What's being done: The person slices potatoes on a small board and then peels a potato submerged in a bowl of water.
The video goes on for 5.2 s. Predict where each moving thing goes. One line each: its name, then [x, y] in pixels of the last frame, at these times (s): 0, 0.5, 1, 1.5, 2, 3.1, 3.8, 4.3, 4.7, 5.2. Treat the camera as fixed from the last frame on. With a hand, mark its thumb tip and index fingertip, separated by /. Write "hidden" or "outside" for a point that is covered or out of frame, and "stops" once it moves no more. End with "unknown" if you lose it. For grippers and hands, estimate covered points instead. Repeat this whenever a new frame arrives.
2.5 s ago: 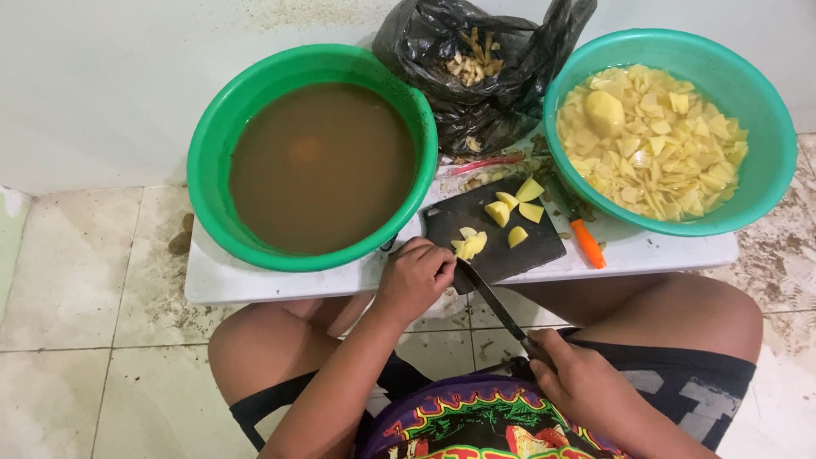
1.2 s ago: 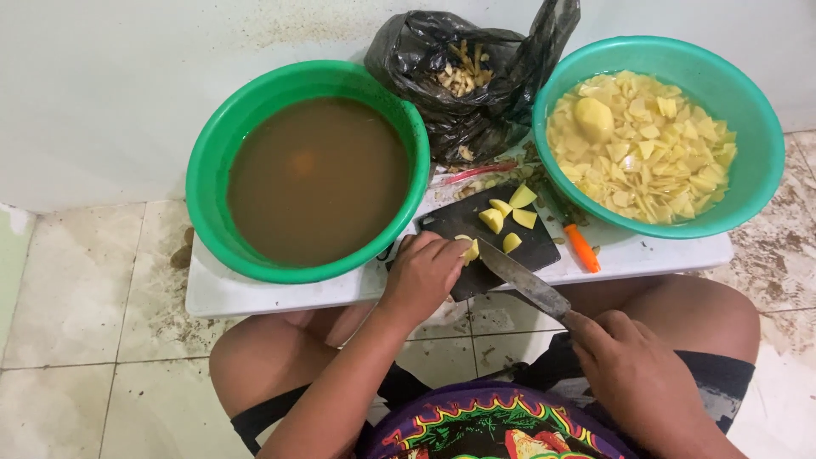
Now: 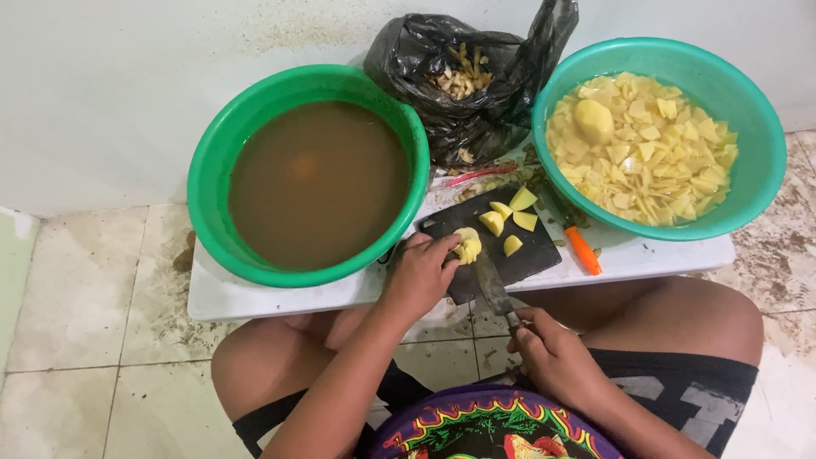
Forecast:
kitchen knife: [501, 303] [496, 301] [498, 301] [501, 303] [670, 223] [692, 214] [513, 312] [512, 315] [511, 315] [506, 310]
pile of thin potato slices: [468, 245] [466, 245] [465, 246] [468, 247] [660, 138] hidden hidden hidden hidden hidden
peeled potato wedge: [513, 245] [513, 245] [513, 245] [513, 245] [513, 245] [483, 242] [454, 256] stops
left hand: [453, 264]/[455, 237] [457, 266]/[457, 230] [448, 258]/[448, 246] [443, 254]/[447, 238] [450, 262]/[449, 239] [471, 259]/[480, 249] [450, 266]/[450, 263] [451, 267]/[451, 261] [451, 266]/[452, 260] [452, 267]/[458, 247]
right hand: [524, 334]/[509, 323] [523, 329]/[505, 317] [521, 330]/[505, 318] [532, 330]/[509, 315] [682, 261]/[680, 241] [692, 272]/[717, 242] [540, 363]/[545, 334] [540, 368]/[545, 337] [540, 370]/[545, 338] [528, 357]/[535, 332]

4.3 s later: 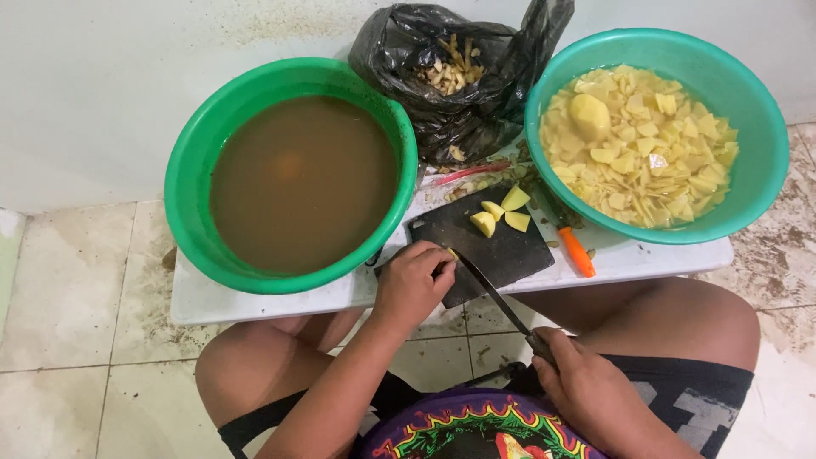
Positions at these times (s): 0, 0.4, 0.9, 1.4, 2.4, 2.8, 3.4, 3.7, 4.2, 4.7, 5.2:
left hand: [446, 266]/[446, 259] [446, 264]/[447, 259] [448, 265]/[453, 245] [448, 267]/[445, 257] [452, 265]/[457, 245] [449, 265]/[446, 260] [447, 264]/[445, 252] [449, 265]/[455, 248] [447, 264]/[442, 262] stops
right hand: [537, 369]/[543, 336] [537, 370]/[543, 337] [525, 357]/[533, 331] [544, 377]/[549, 343] [526, 360]/[532, 336] [546, 377]/[551, 346] [522, 357]/[532, 340] [525, 361]/[534, 340] [545, 377]/[553, 352] stops

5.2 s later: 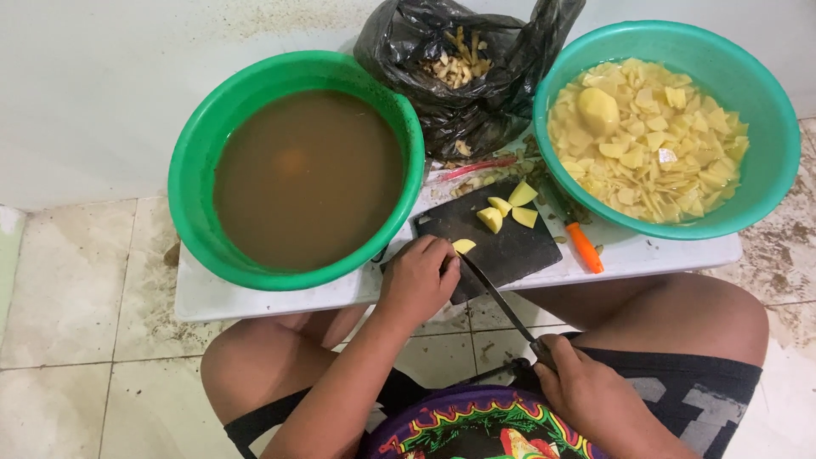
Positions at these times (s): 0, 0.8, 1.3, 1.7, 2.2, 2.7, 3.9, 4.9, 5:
kitchen knife: [514, 317] [522, 325] [515, 319] [509, 315] [522, 321] [513, 318] [516, 320] [527, 331] [526, 328]
left hand: [451, 263]/[447, 262] [451, 264]/[449, 253] [451, 264]/[449, 260] [452, 264]/[452, 246] [450, 263]/[446, 260] stops
right hand: [542, 375]/[551, 349] [554, 380]/[560, 357] [547, 377]/[552, 350] [530, 359]/[540, 343] [557, 378]/[563, 353] [544, 374]/[552, 347] [549, 379]/[554, 351] [559, 385]/[566, 361] [559, 383]/[564, 355]

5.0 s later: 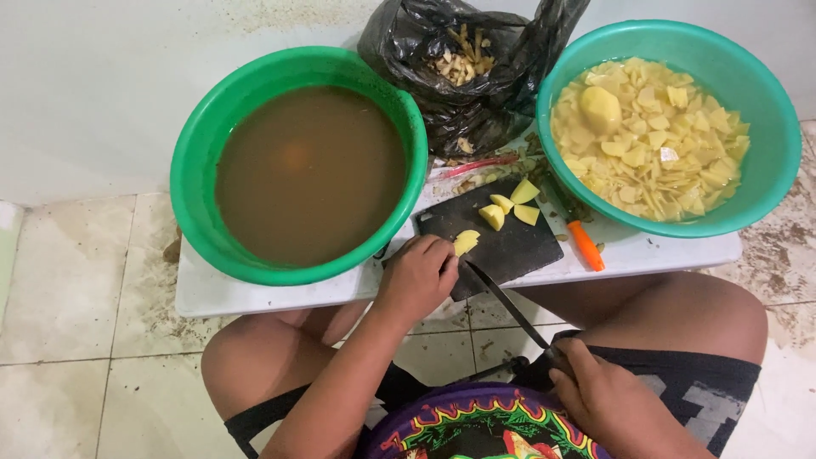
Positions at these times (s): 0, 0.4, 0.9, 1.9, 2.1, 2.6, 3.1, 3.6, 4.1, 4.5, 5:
kitchen knife: [525, 325] [515, 318] [505, 312] [515, 317] [514, 318] [505, 314] [522, 327] [514, 317] [513, 317] [507, 314] [518, 326]
right hand: [558, 380]/[564, 352] [548, 375]/[553, 352] [529, 360]/[538, 338] [549, 373]/[555, 351] [546, 374]/[552, 347] [525, 357]/[533, 335] [556, 382]/[563, 357] [547, 375]/[555, 354] [545, 373]/[552, 347] [531, 357]/[541, 338] [549, 377]/[558, 358]

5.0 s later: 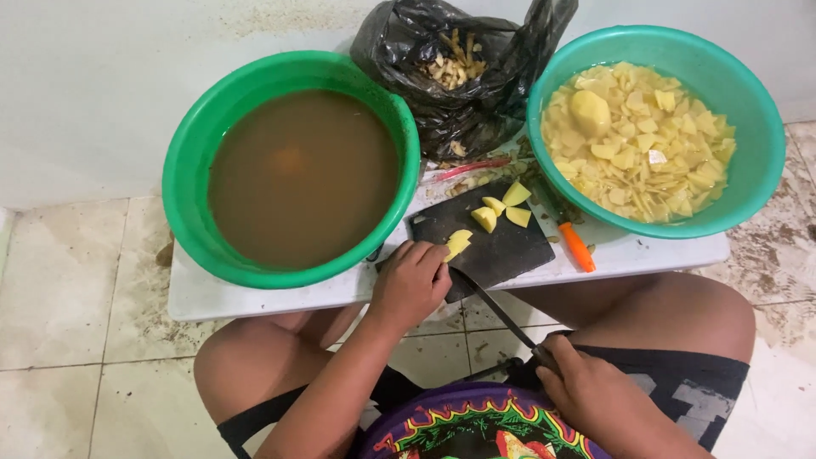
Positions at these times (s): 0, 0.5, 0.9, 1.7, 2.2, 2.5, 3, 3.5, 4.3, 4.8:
left hand: [441, 267]/[445, 251] [441, 267]/[442, 265] [441, 268]/[442, 267] [440, 269]/[441, 271] [442, 271]/[444, 256] [439, 269]/[443, 255] [440, 269]/[441, 265] [441, 270]/[442, 268] [440, 269]/[441, 269] [439, 269]/[443, 260]
right hand: [546, 379]/[553, 359] [540, 373]/[549, 350] [537, 375]/[544, 351] [532, 372]/[540, 350] [525, 363]/[533, 346] [546, 381]/[554, 362] [536, 370]/[542, 353] [534, 370]/[539, 350] [527, 364]/[535, 342] [550, 376]/[557, 346]

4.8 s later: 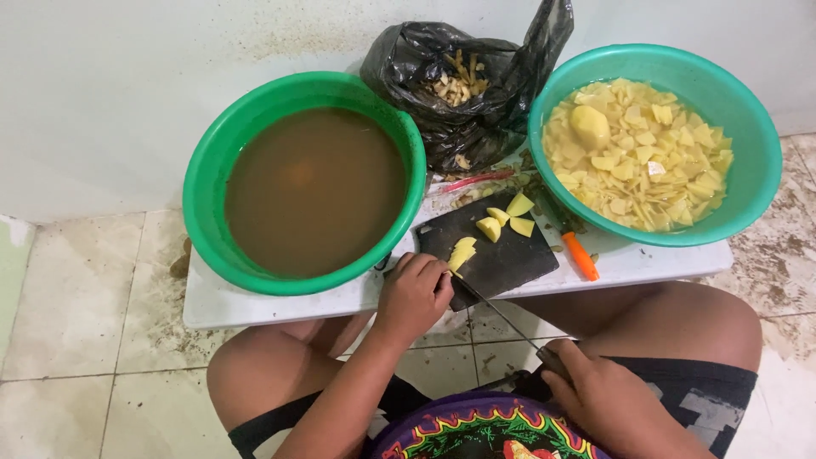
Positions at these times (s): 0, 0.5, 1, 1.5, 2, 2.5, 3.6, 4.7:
kitchen knife: [516, 329] [526, 330] [537, 319] [509, 307] [500, 305] stops
left hand: [442, 276]/[446, 267] [448, 292]/[461, 274] [445, 277]/[450, 272] [445, 274]/[450, 257] [456, 270]/[456, 245] [449, 271]/[453, 251] [457, 277]/[460, 227] [458, 272]/[462, 253]
right hand: [552, 382]/[559, 353] [563, 382]/[568, 352] [563, 362]/[565, 343] [529, 343]/[521, 336] [518, 338]/[510, 330] stops

